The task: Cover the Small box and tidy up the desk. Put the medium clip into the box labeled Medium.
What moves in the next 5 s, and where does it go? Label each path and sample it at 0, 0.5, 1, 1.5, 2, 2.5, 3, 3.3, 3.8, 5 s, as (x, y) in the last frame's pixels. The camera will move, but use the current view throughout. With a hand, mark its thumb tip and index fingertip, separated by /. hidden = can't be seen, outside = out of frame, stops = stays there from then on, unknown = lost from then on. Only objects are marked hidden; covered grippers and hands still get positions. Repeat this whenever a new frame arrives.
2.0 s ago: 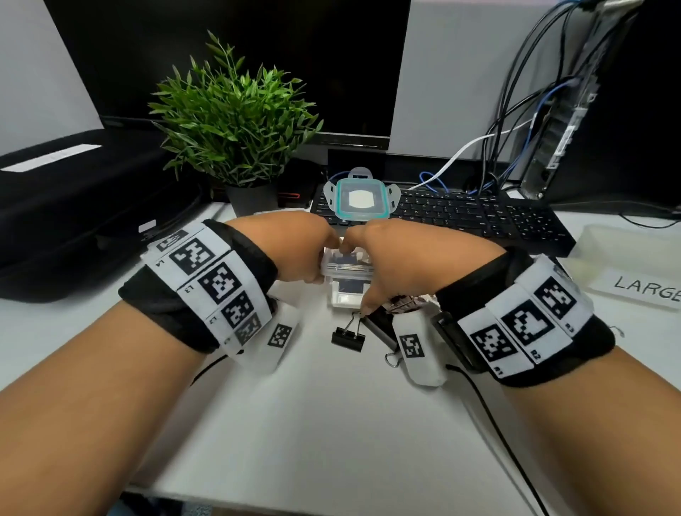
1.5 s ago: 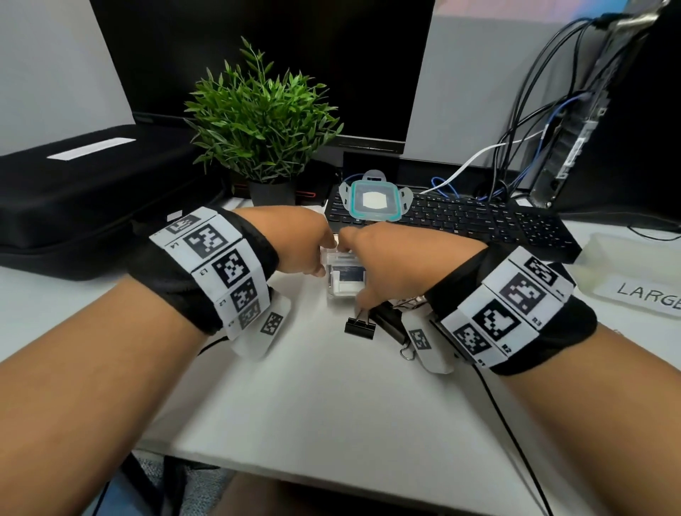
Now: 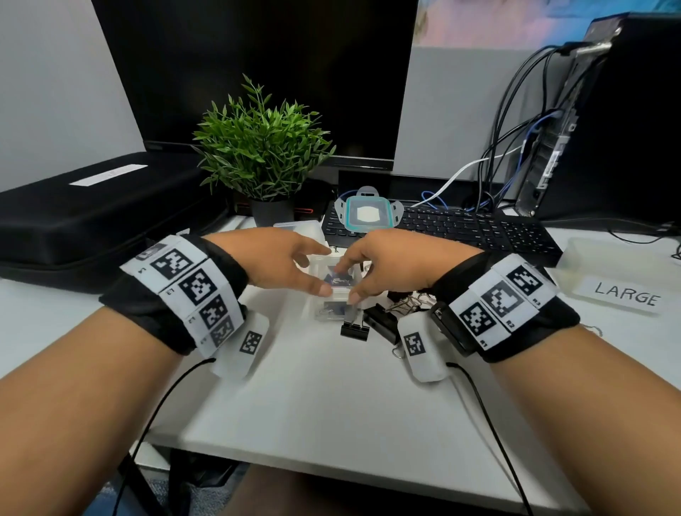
clear plastic box labeled Small: (333, 289) (310, 278) (282, 279) (297, 282) (297, 282) (288, 278) (280, 275) (287, 257) (297, 251) hidden
clear plastic box labeled Medium: (301, 232) (301, 232) (301, 232) (316, 233) (364, 232) (360, 284) (342, 285) (342, 285) (342, 285) (371, 288)
left hand: (335, 291)/(331, 248) (304, 287)/(316, 243) (308, 258)/(298, 241) (322, 265)/(304, 257) (342, 247)/(366, 247) (349, 286)/(369, 295) (278, 287)/(299, 236) (281, 258)/(294, 229) (299, 263)/(308, 227) (370, 310)/(367, 270)
right hand: (343, 299)/(332, 273) (347, 281)/(328, 265) (371, 284)/(362, 269) (390, 287)/(380, 274) (393, 288)/(385, 275) (393, 290)/(382, 273) (378, 292)/(361, 269) (377, 293)/(359, 272) (378, 295)/(362, 273) (410, 275)/(396, 265)

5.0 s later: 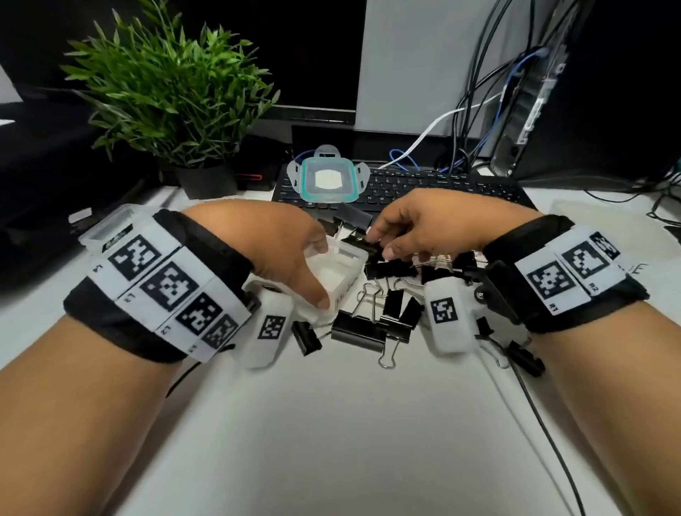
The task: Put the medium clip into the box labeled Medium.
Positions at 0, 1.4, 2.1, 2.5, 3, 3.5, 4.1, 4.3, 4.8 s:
clear plastic box labeled Medium: (332, 277) (328, 258) (322, 259) (322, 259) (322, 259) (326, 261) stops
medium black binder clip: hidden (376, 282) (372, 210) (344, 219) (327, 243) hidden hidden hidden hidden
medium black binder clip: (402, 307) (402, 307) (402, 307) (402, 307) (404, 311) (412, 314) (422, 316) (423, 318) (428, 315)
left hand: (332, 306)/(328, 252) (333, 259)/(334, 233) (367, 220)/(368, 210) (343, 217)/(356, 214) (322, 229)/(346, 241) (343, 256)/(350, 241) (342, 259)/(352, 240) (343, 258)/(351, 241) (362, 253)/(371, 232)
right hand: (379, 256)/(363, 244) (376, 292)/(381, 277) (375, 222)/(380, 208) (384, 250)/(386, 241) (387, 310)/(382, 300) (391, 310)/(383, 305) (395, 307)/(391, 299) (395, 311)/(397, 305) (403, 306)/(399, 283)

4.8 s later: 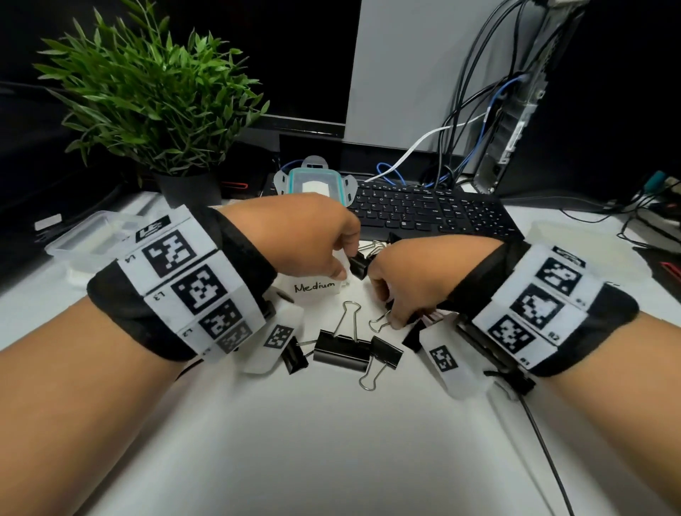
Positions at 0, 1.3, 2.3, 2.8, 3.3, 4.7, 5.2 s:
medium black binder clip: (414, 334) (359, 249) (319, 261) (309, 262) hidden hidden hidden
medium black binder clip: (295, 357) (295, 357) (295, 357) (295, 357) (292, 354) (294, 348) (324, 324)
large black binder clip: (343, 350) (343, 350) (341, 352) (370, 323) hidden hidden hidden
left hand: (349, 270)/(358, 249) (342, 242)/(337, 248) (293, 240)/(305, 253) (293, 223)/(304, 238) (289, 223)/(308, 250) (295, 250)/(312, 267) (340, 275)/(335, 281)
right hand: (389, 324)/(385, 299) (359, 255)/(363, 238) (327, 347)/(310, 333) (364, 329)/(338, 312) (321, 363)/(287, 343) (319, 373)/(300, 359) (342, 353)/(353, 338)

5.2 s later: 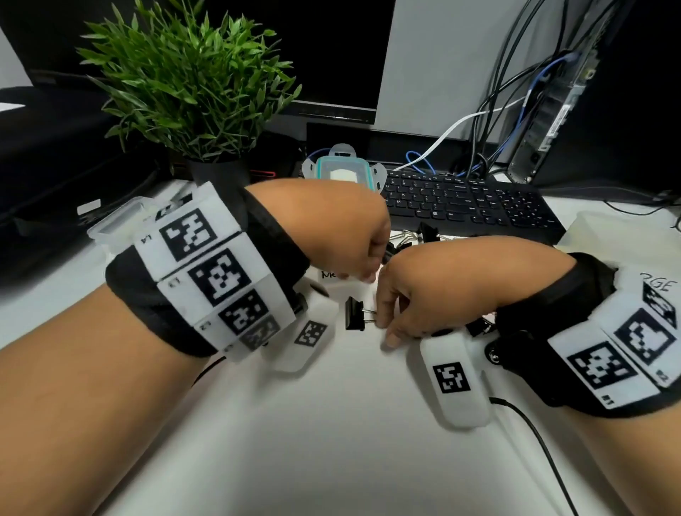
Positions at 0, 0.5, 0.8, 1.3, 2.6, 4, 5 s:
clear plastic box labeled Medium: (335, 272) (335, 272) (344, 259) (345, 257) (332, 258) stops
medium black binder clip: (355, 314) (357, 315) (388, 318) (388, 326) (402, 211) hidden hidden
left hand: (374, 264)/(368, 269) (310, 238)/(316, 221) (347, 261)/(344, 217) (347, 274)/(346, 219) (391, 203)/(387, 226) (374, 239)/(390, 236) (424, 303)/(422, 298)
right hand: (375, 344)/(385, 329) (375, 353)/(328, 327) (383, 340)/(370, 322) (393, 345)/(383, 334) (398, 238)/(399, 195) (494, 272)/(492, 271) (508, 349)/(503, 338)

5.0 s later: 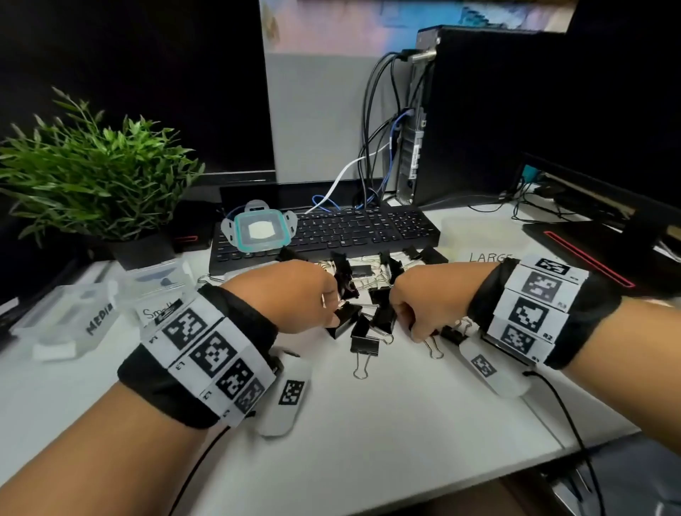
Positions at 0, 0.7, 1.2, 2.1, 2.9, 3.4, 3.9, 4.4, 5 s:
medium black binder clip: hidden (319, 228) (288, 258) hidden hidden hidden hidden hidden hidden
medium black binder clip: hidden hidden hidden (444, 335) (423, 322) (422, 322) (421, 322) (385, 280) (295, 252)
left hand: (336, 313)/(336, 310) (319, 238)/(323, 219) (287, 245)/(293, 255) (255, 271)/(277, 279) (237, 274)/(253, 285) (281, 276)/(273, 285) (275, 301)/(277, 278) (261, 295)/(288, 267) (281, 292)/(290, 268)
right hand: (409, 332)/(406, 325) (324, 229)/(321, 230) (343, 273)/(339, 275) (444, 348)/(436, 323) (439, 329)/(435, 331) (434, 330)/(431, 330) (432, 328)/(425, 329) (385, 299)/(374, 297) (309, 250)/(308, 239)

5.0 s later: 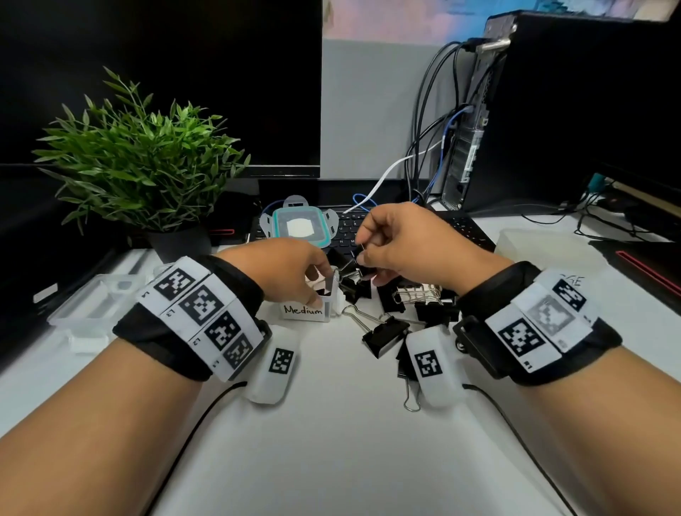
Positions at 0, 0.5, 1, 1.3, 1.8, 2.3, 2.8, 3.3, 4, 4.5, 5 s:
medium black binder clip: (343, 259) (360, 265) (312, 287) (318, 294) hidden hidden hidden hidden hidden hidden hidden
medium black binder clip: hidden hidden hidden hidden hidden hidden (364, 287) (365, 293) (360, 244) (330, 239) (317, 255)
left hand: (323, 300)/(332, 273) (348, 263)/(351, 261) (292, 279)/(304, 283) (304, 288)/(313, 295) (305, 275)/(307, 282) (334, 298)/(321, 259) (317, 305)/(304, 264) (319, 301)/(301, 267) (315, 257)/(320, 236) (315, 247)/(317, 243) (326, 231)/(330, 228)
right hand: (358, 257)/(358, 245) (359, 259)/(365, 251) (368, 278)/(374, 276) (368, 293)/(376, 290) (367, 300)/(373, 296) (384, 287)/(386, 287) (363, 291)/(367, 275) (364, 301)/(373, 284) (357, 256)/(356, 234) (329, 252)/(328, 226) (324, 254)/(333, 253)

